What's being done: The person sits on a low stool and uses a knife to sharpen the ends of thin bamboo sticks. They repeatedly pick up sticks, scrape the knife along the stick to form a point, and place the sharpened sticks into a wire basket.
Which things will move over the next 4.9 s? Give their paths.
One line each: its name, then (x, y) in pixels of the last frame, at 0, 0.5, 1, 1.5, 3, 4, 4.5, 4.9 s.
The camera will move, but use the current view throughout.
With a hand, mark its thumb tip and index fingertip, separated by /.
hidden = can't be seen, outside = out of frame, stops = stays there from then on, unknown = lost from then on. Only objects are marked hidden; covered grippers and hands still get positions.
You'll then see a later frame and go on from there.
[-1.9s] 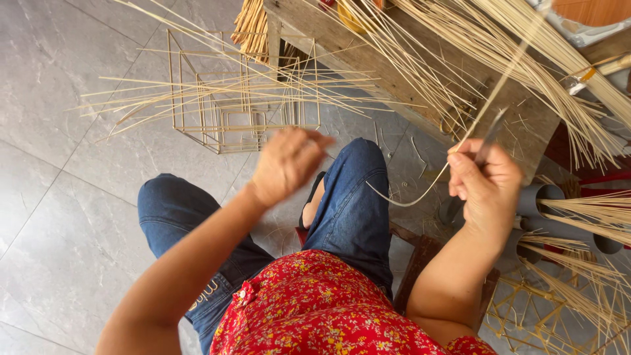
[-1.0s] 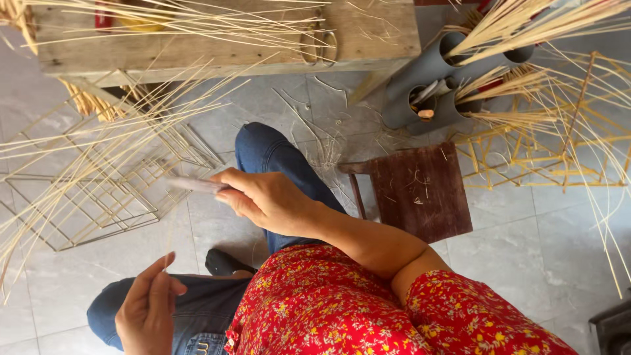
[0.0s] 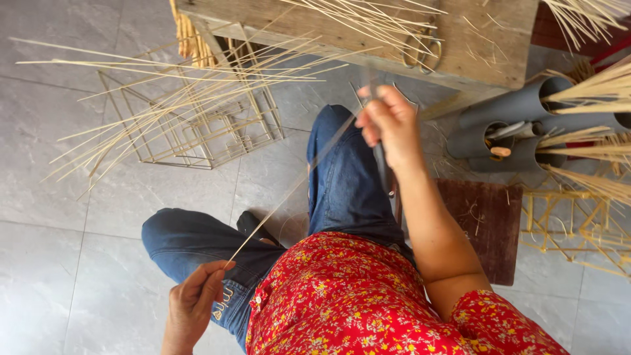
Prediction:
dark-handled knife: (379, 133) (286, 204) (378, 125) (290, 200) (369, 125) (376, 122) (293, 205) (357, 142)
thin bamboo stick: (291, 192) (289, 135) (283, 187) (297, 138) (274, 179) (219, 199) (276, 167) (253, 217)
left hand: (220, 272)/(227, 263) (241, 231)/(249, 223) (225, 260)/(233, 253) (247, 224)/(255, 217) (219, 248)/(220, 236) (200, 260)/(208, 251) (247, 231)/(255, 222) (226, 256)/(233, 249)
right hand: (370, 102)/(363, 92) (274, 205)/(259, 187) (369, 99)/(364, 87) (276, 202)/(261, 188) (362, 98)/(355, 85) (368, 90)/(361, 76) (279, 207)/(260, 191) (343, 120)/(335, 106)

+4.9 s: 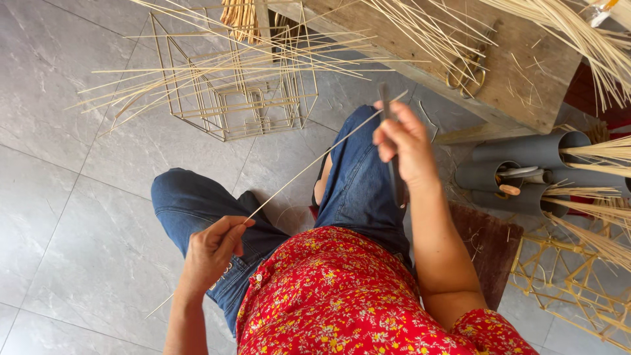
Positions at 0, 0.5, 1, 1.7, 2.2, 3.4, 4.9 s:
dark-handled knife: (392, 146) (324, 195) (318, 185) (331, 183) (313, 188) (335, 163) (299, 230)
thin bamboo stick: (276, 194) (305, 163) (333, 131) (330, 126) (327, 125) (325, 116) (296, 134)
left hand: (241, 226)/(248, 221) (267, 206)/(276, 199) (266, 199)/(268, 193) (269, 194)/(276, 185) (269, 195)/(274, 195) (263, 208)/(275, 206) (192, 210)/(187, 211)
right hand: (386, 122)/(380, 107) (313, 188)/(297, 163) (304, 183)/(293, 159) (323, 172)/(311, 143) (300, 179)/(287, 164) (322, 149)/(311, 135) (283, 228)/(262, 191)

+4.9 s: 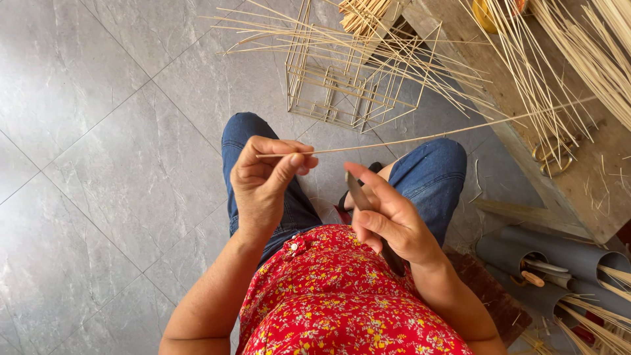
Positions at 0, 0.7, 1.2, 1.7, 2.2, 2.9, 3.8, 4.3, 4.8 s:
dark-handled knife: (373, 222) (371, 201) (361, 202) (363, 196) (400, 182) (375, 205) (452, 173) (384, 206) (395, 195)
thin bamboo stick: (429, 136) (482, 98) (471, 85) (441, 85) (460, 104) (465, 105) (473, 131) (470, 120) (461, 119)
left hand: (295, 157)/(289, 155) (323, 169)/(321, 161) (334, 174)/(332, 171) (335, 182)/(333, 182) (331, 193)/(330, 195) (345, 187)/(345, 186) (323, 207)/(322, 209) (332, 193)/(329, 190) (328, 199)/(326, 201)
right hand: (362, 213)/(351, 170) (362, 184)/(352, 148) (348, 185)/(339, 158) (352, 178)/(341, 167) (393, 162)/(381, 148) (361, 193)/(350, 174) (451, 152)/(436, 144) (370, 193)/(362, 154) (388, 177)/(374, 165)

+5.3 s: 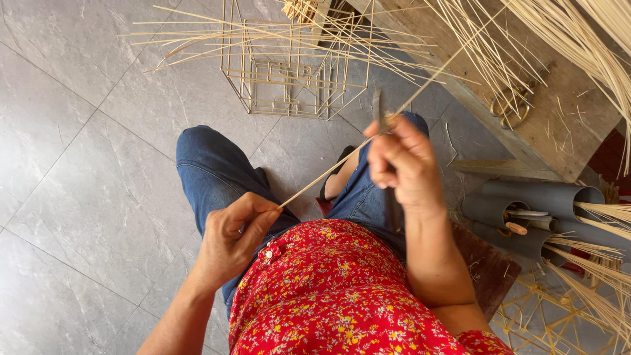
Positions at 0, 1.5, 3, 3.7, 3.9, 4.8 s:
dark-handled knife: (386, 158) (364, 183) (334, 206) (341, 209) (337, 214) (346, 219)
thin bamboo stick: (399, 110) (351, 87) (136, 117) (161, 147) (184, 207) (200, 275)
left hand: (274, 213)/(275, 214) (285, 178)/(290, 180) (280, 165)/(288, 159) (298, 191)/(297, 183) (290, 187)/(289, 168) (301, 183)/(305, 166)
right hand: (380, 134)/(367, 131) (358, 169)/(347, 132) (324, 200)/(311, 157) (334, 193)/(311, 156) (334, 197)/(305, 162) (349, 190)/(321, 160)

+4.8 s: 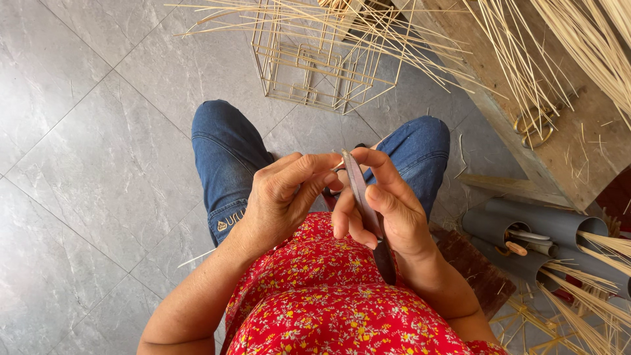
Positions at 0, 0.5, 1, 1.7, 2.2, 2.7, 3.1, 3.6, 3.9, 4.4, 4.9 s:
thin bamboo stick: (219, 249) (219, 250) (219, 250) (207, 260) (205, 262) (202, 263) (202, 263) (333, 162) (335, 156) (233, 240) (246, 230)
left hand: (331, 173)/(338, 157) (334, 171)/(340, 155) (333, 174)/(341, 152) (335, 170)/(341, 150) (330, 171)/(341, 155) (325, 171)/(335, 158) (327, 170)/(335, 158) (332, 166)/(331, 158) (333, 162)/(332, 156) (335, 155)/(329, 147) (328, 152)/(323, 149)
right hand: (379, 187)/(353, 154) (378, 187)/(350, 156) (378, 186)/(353, 158) (377, 179)/(353, 156) (374, 177)/(351, 156) (366, 180)/(343, 156) (363, 179)/(341, 155) (363, 182)/(341, 157) (356, 176)/(342, 154) (372, 173)/(349, 151) (368, 174)/(347, 150)

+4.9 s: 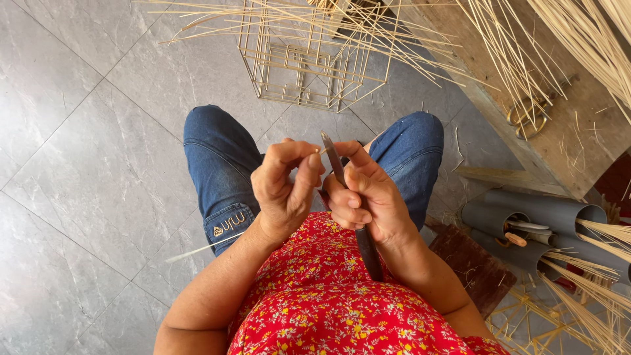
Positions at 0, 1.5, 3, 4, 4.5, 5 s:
dark-handled knife: (354, 206) (388, 185) (478, 196) (406, 179) (526, 60) (470, 124)
thin bamboo stick: (237, 236) (284, 129) (156, 68) (287, 86) (490, 21) hidden
curled bamboo shaving: hidden (335, 137) (434, 139) (442, 134) stops
left hand: (315, 153)/(310, 150) (271, 143)/(284, 146) (72, 44)/(81, 46) (263, 80)/(261, 74) (233, 131)/(231, 124) (232, 141)/(237, 128)
right hand: (356, 172)/(334, 150) (401, 151)/(387, 123) (505, 158)/(511, 141) (381, 152)/(385, 152) (498, 23)/(508, 28) (450, 104)/(460, 100)

